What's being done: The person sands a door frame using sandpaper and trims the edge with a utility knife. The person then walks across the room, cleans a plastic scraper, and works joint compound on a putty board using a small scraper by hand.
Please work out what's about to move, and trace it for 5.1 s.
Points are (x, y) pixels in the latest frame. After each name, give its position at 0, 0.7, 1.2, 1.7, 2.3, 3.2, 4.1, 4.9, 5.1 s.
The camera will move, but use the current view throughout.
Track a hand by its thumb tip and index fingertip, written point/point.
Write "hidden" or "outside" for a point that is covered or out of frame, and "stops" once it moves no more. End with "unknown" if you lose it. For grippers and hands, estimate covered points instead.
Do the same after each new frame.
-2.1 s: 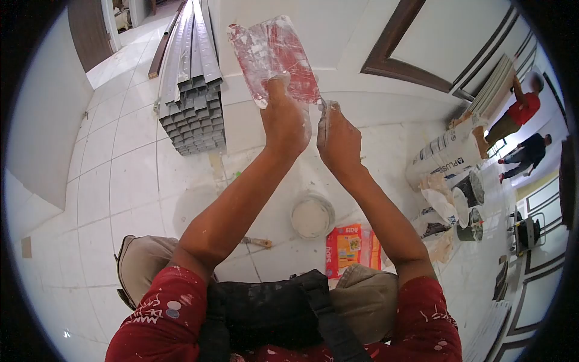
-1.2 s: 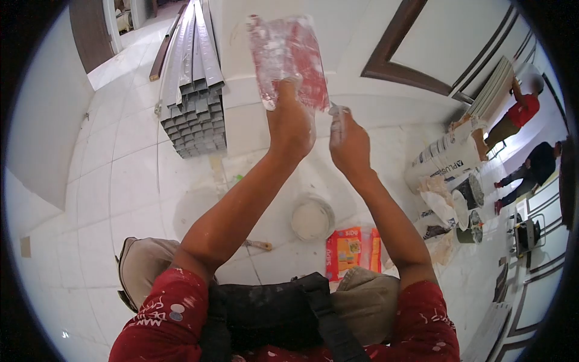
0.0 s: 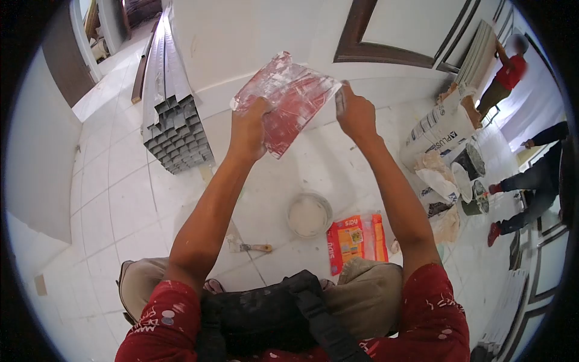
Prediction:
red plastic putty board: (285, 101) (280, 105) (279, 102) (277, 106) (276, 105) (270, 103) (274, 105) (298, 114) (287, 110)
small metal scraper: (339, 93) (320, 97) (345, 89) (334, 93) (300, 136) (305, 126) (329, 78) (330, 106) (361, 81)
left hand: (272, 103)/(274, 93) (267, 109)/(269, 96) (264, 105)/(265, 94) (261, 107)/(263, 97) (261, 105)/(263, 98) (258, 103)/(259, 98) (266, 103)/(277, 79) (285, 118)/(290, 119) (272, 106)/(279, 107)
right hand: (338, 97)/(343, 92) (324, 106)/(329, 95) (343, 92)/(341, 91) (334, 102)/(336, 99) (296, 146)/(295, 135) (303, 134)/(304, 126) (330, 84)/(329, 83) (320, 111)/(318, 100) (353, 89)/(352, 81)

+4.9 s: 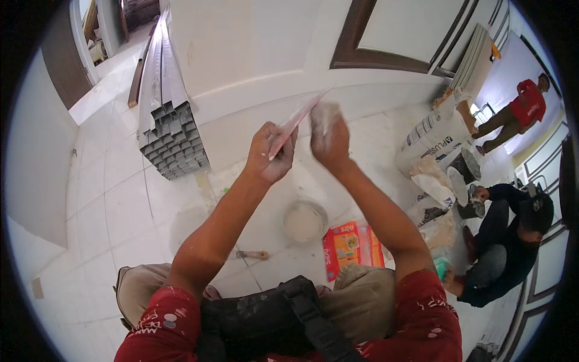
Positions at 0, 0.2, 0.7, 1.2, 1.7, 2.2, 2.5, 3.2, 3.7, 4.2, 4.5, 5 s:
red plastic putty board: (294, 122) (284, 119) (277, 111) (276, 108) (286, 156) (301, 146) (304, 146) (302, 162) (301, 160) (299, 159) (297, 160) (298, 155)
small metal scraper: (327, 114) (358, 89) (351, 108) (347, 105) (317, 137) (325, 107) (319, 112) (305, 128) (300, 114) (296, 112) (291, 114) (303, 107)
left hand: (281, 126)/(287, 127) (268, 114)/(275, 116) (261, 113)/(267, 103) (262, 116)/(264, 102) (280, 132)/(288, 122) (290, 134)/(297, 114) (296, 140)/(300, 114) (298, 148)/(304, 126) (294, 146)/(300, 123) stops
right hand: (316, 119)/(314, 108) (349, 97)/(349, 89) (347, 104)/(342, 100) (346, 93)/(337, 100) (313, 135)/(312, 141) (325, 112)/(323, 104) (315, 115)/(314, 109) (302, 132)/(305, 124) (297, 118)/(301, 116) (295, 116)/(298, 113) (292, 121)/(293, 117) (298, 111)/(302, 113)

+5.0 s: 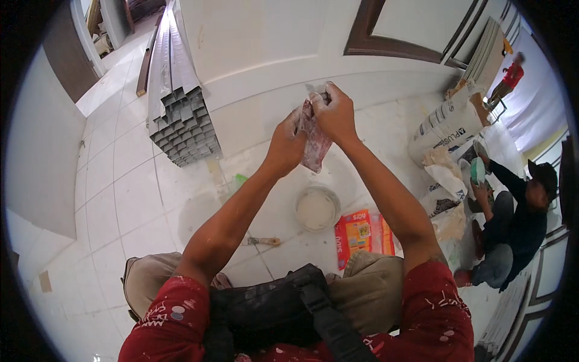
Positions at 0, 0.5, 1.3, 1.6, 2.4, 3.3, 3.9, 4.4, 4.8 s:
red plastic putty board: (314, 140) (315, 131) (288, 92) (272, 93) (275, 96) (259, 76) (284, 105) (282, 107) (278, 104)
small metal scraper: (319, 91) (340, 89) (303, 122) (318, 101) (302, 109) (280, 113) (320, 85) (307, 95) (309, 92)
left hand: (309, 127)/(312, 106) (302, 124)/(309, 113) (266, 93)/(279, 86) (261, 89)/(273, 84) (263, 89)/(283, 84) (251, 82)/(268, 73) (267, 89)/(283, 88) (262, 96)/(280, 90) (258, 91)/(277, 86)
right hand: (314, 95)/(318, 97) (335, 89)/(337, 88) (316, 110)/(314, 112) (318, 103)/(319, 100) (308, 106)/(306, 99) (284, 121)/(288, 116) (314, 87)/(317, 86) (302, 96)/(306, 95) (304, 91)/(306, 89)

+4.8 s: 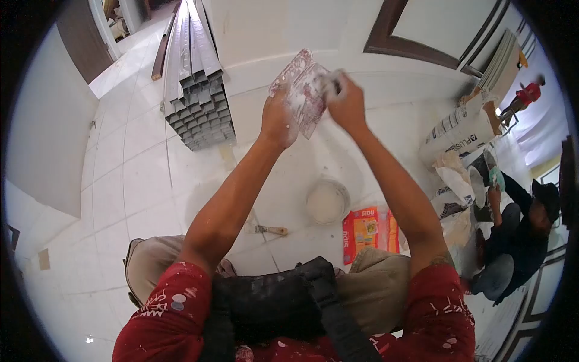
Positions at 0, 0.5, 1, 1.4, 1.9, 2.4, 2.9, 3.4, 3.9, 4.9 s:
red plastic putty board: (300, 92) (303, 93) (301, 94) (307, 97) (309, 92) (305, 85) (305, 78) (307, 84) (316, 94) (308, 73)
small metal scraper: (330, 83) (337, 79) (327, 89) (337, 86) (319, 107) (323, 93) (309, 101) (326, 88) (343, 81) (342, 80)
left hand: (282, 78)/(300, 75) (285, 79)/(301, 74) (284, 84)/(299, 79) (288, 86)/(301, 84) (298, 84)/(311, 86) (286, 81)/(299, 77) (292, 81)/(304, 77) (291, 77)/(307, 72) (300, 83)/(313, 82) (282, 67)/(299, 63)
right hand: (326, 82)/(327, 81) (331, 77)/(332, 77) (323, 88)/(324, 86) (331, 89)/(332, 86) (315, 112)/(317, 99) (314, 106)/(316, 102) (307, 100)/(309, 99) (322, 89)/(322, 85) (340, 81)/(340, 78) (339, 80)/(338, 73)

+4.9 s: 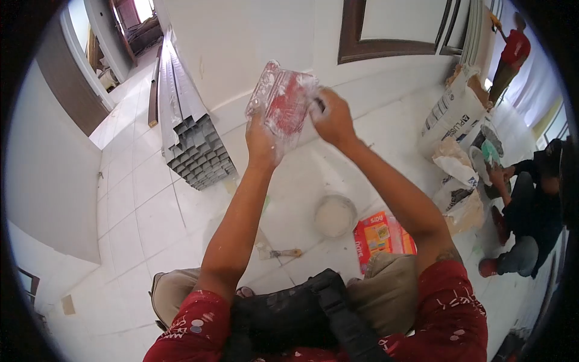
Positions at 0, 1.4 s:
small metal scraper: (315, 101) (323, 86)
left hand: (256, 103)/(272, 95) (273, 104)/(284, 101)
right hand: (312, 102)/(310, 95) (315, 88)/(315, 90)

